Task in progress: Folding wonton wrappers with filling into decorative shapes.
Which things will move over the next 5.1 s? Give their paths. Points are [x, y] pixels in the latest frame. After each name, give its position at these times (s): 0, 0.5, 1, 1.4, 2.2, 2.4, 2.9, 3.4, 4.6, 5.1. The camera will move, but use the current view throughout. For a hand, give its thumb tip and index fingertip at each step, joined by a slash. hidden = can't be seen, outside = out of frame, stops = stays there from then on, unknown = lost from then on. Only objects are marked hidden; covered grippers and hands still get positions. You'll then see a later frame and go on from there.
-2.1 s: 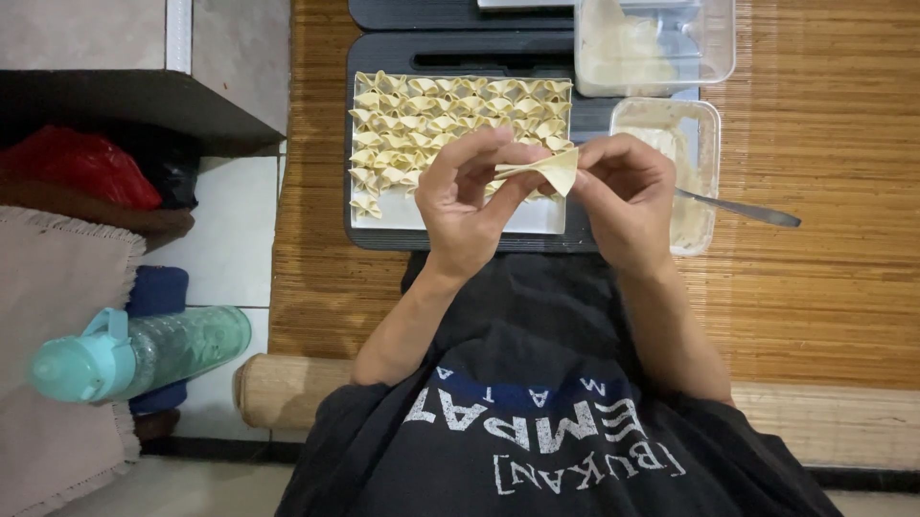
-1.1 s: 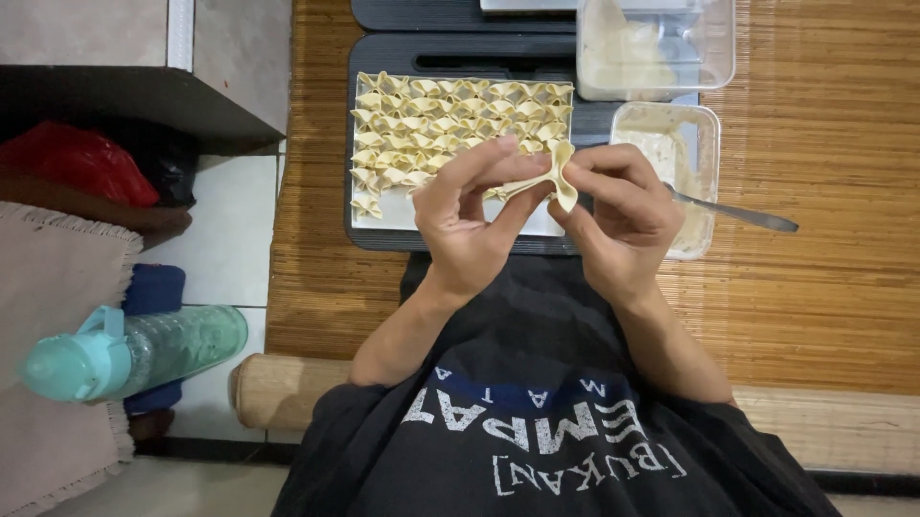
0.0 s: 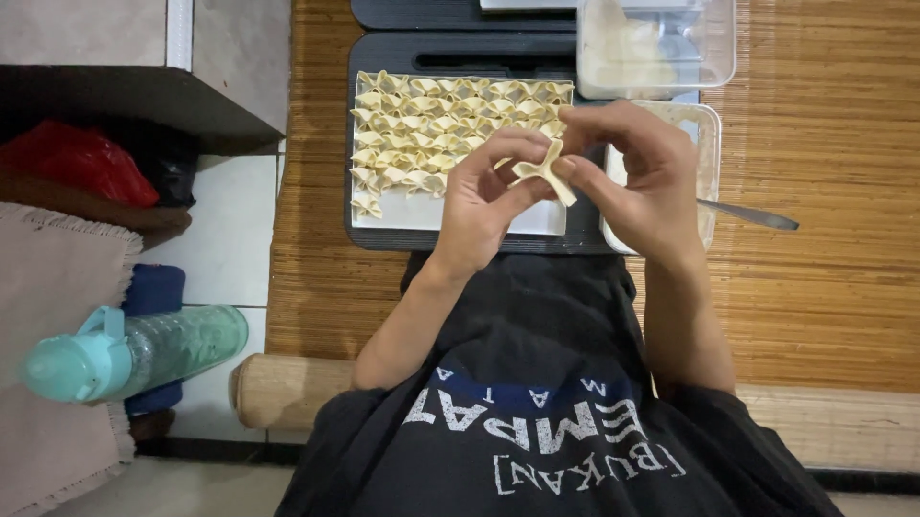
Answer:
yellow wonton folded into a four-petal shape: [545, 169] [535, 157] [532, 160] [535, 161] [543, 168] [543, 167] [538, 172] [543, 168] [559, 185] [557, 184]
left hand: [552, 178]/[545, 145] [536, 167]/[525, 147] [537, 167]/[521, 154] [530, 172]/[523, 158] [520, 166]/[519, 137] [524, 162]/[531, 138] [518, 167]/[521, 143] [516, 166]/[514, 138] [555, 186]/[548, 164] [554, 186]/[545, 164]
right hand: [553, 162]/[561, 122] [561, 172]/[573, 165] [557, 173]/[562, 159] [564, 176]/[566, 154] [565, 183]/[570, 150] [561, 184]/[567, 143] [553, 192]/[561, 142] [560, 172]/[567, 153] [561, 183]/[566, 170] [566, 178]/[567, 162]

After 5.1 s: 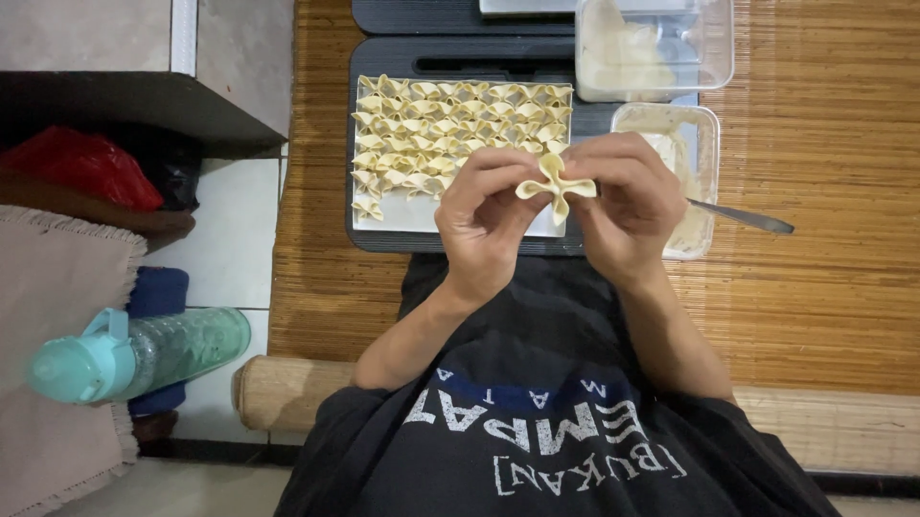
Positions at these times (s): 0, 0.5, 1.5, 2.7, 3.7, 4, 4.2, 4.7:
yellow wonton folded into a four-petal shape: [555, 187] [563, 165] [546, 180] [567, 195] [561, 185] [558, 186] [544, 176] [554, 168]
left hand: [552, 188]/[542, 167] [544, 184]/[539, 150] [541, 182]/[533, 165] [566, 198]/[557, 183] [564, 187]/[553, 171] [558, 186]/[550, 172] [540, 180]/[531, 166] [530, 188]/[521, 155]
right hand: [563, 180]/[564, 165] [572, 169]/[575, 157] [559, 189]/[581, 159] [565, 184]/[570, 177] [564, 183]/[563, 169] [562, 185]/[557, 176] [562, 177]/[575, 151] [554, 170]/[562, 158]

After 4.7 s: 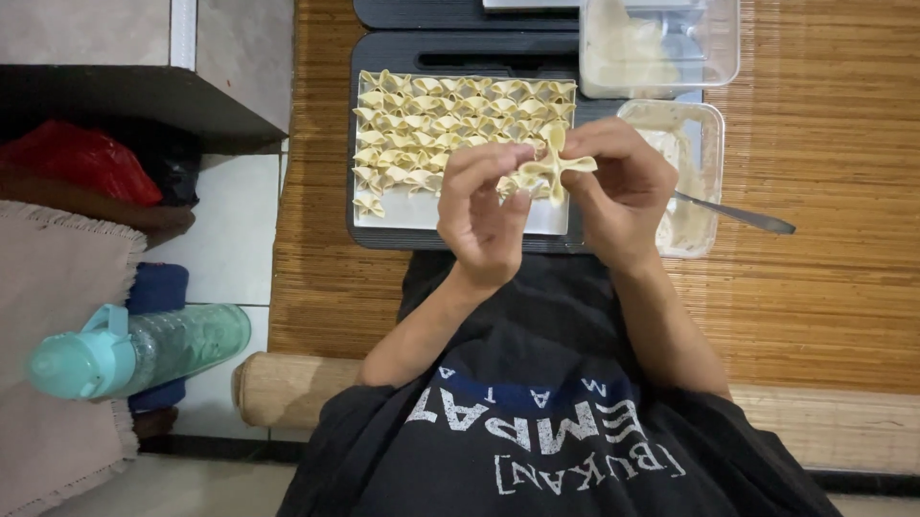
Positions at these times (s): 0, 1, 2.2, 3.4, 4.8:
yellow wonton folded into a four-petal shape: [556, 165] [481, 166] [400, 193] [416, 201] [405, 196]
left hand: [533, 185]/[524, 152] [481, 171]/[475, 162] [374, 190]/[373, 181] [415, 173]/[419, 159] [382, 215]/[344, 150]
right hand: [557, 167]/[565, 155] [489, 176]/[487, 155] [419, 212]/[423, 195] [506, 204]/[508, 196] [494, 217]/[496, 198]

